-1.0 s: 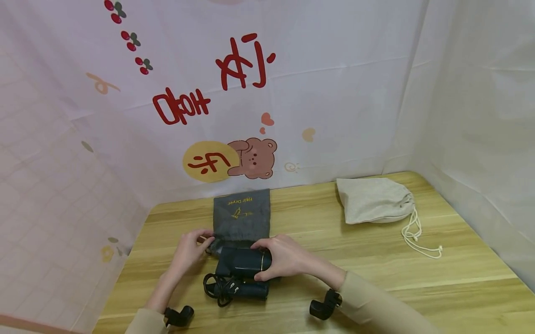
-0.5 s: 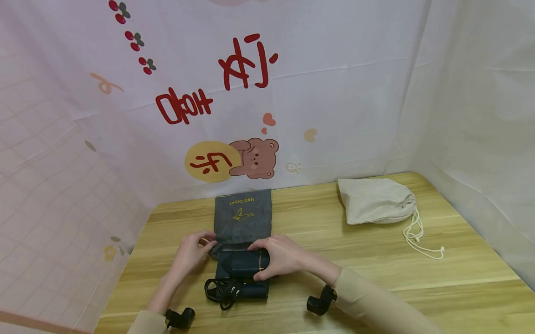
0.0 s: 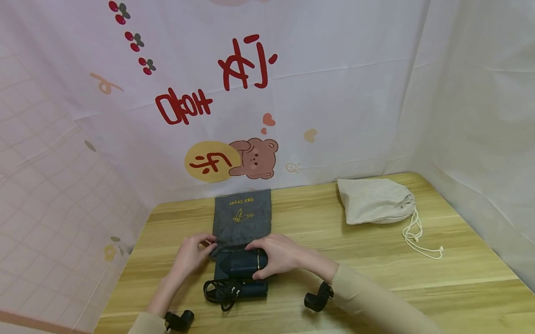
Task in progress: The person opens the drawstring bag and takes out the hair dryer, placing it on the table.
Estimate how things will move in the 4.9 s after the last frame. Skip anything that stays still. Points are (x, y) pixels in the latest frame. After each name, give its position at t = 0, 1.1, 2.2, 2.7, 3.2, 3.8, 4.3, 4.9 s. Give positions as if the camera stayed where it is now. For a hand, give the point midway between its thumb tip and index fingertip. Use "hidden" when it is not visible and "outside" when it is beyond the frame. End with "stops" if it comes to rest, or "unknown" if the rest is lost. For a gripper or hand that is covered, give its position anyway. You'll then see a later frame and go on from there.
left hand: (216, 245) (215, 246) (215, 242) (215, 235) (232, 239) (259, 246) (280, 251) (302, 254)
right hand: (249, 265) (248, 262) (249, 262) (259, 261) (281, 258) (321, 240) (349, 223) (383, 211)

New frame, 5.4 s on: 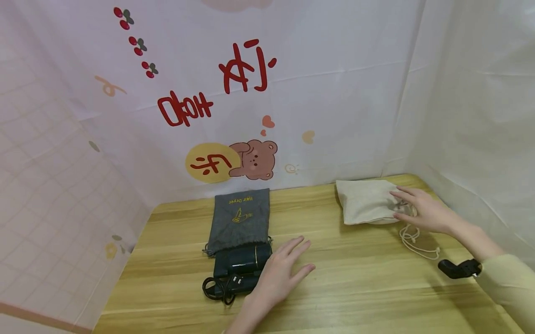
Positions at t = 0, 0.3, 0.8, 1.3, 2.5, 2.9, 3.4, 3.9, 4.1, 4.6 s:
cream drawstring bag: (370, 202) (370, 202) (370, 202) (366, 202) (362, 212) (363, 213) (356, 213) (351, 212) (349, 212) (347, 215)
left hand: (314, 255) (320, 254) (327, 250) (333, 247) (345, 248) (346, 248) (344, 246) (342, 244) (340, 244) (334, 246)
right hand: (395, 205) (401, 207) (399, 209) (392, 216) (376, 235) (377, 240) (361, 240) (349, 239) (346, 239) (339, 241)

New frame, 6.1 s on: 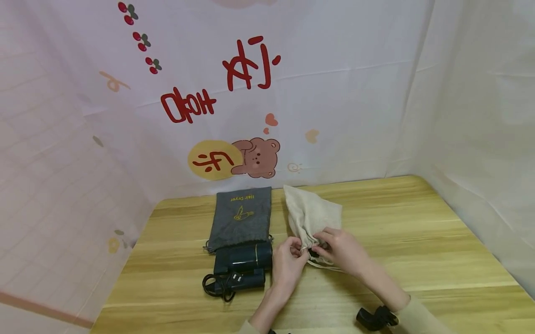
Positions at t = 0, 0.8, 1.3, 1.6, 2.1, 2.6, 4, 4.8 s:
right hand: (313, 245) (314, 243) (315, 246) (315, 243) (320, 239) (318, 239) (313, 238) (331, 224)

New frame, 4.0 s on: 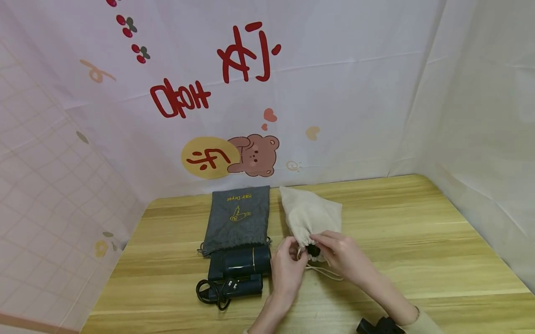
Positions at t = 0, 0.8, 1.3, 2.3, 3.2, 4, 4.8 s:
right hand: (314, 242) (333, 227) (323, 235) (335, 226) (327, 229) (342, 223) (359, 216)

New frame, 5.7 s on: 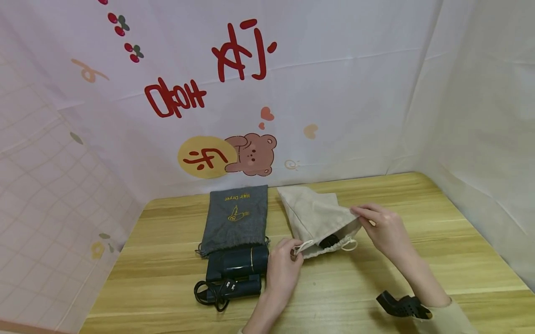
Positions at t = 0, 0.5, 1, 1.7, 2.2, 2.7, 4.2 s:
cream drawstring bag: (316, 218) (318, 218) (314, 218) (313, 217) (313, 217) (314, 213) (308, 207)
left hand: (303, 251) (304, 250) (311, 249) (313, 238) (327, 234) (319, 227) (315, 221)
right hand: (357, 213) (363, 212) (348, 222) (349, 229) (350, 243) (341, 243) (331, 229)

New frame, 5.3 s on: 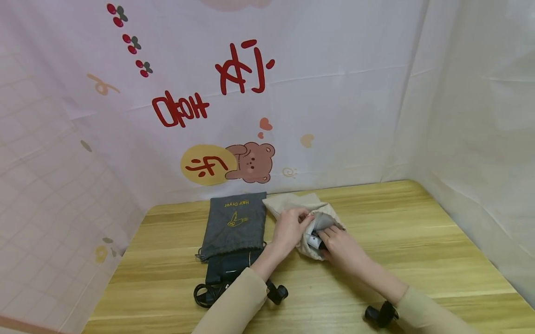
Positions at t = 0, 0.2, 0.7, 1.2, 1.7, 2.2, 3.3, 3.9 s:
white hair dryer: (316, 241) (317, 239) (323, 229) (321, 233) (321, 241) (325, 229) (325, 235) (324, 236)
right hand: (320, 244) (322, 243) (320, 250) (323, 255) (323, 244) (322, 247) (321, 255) (320, 262)

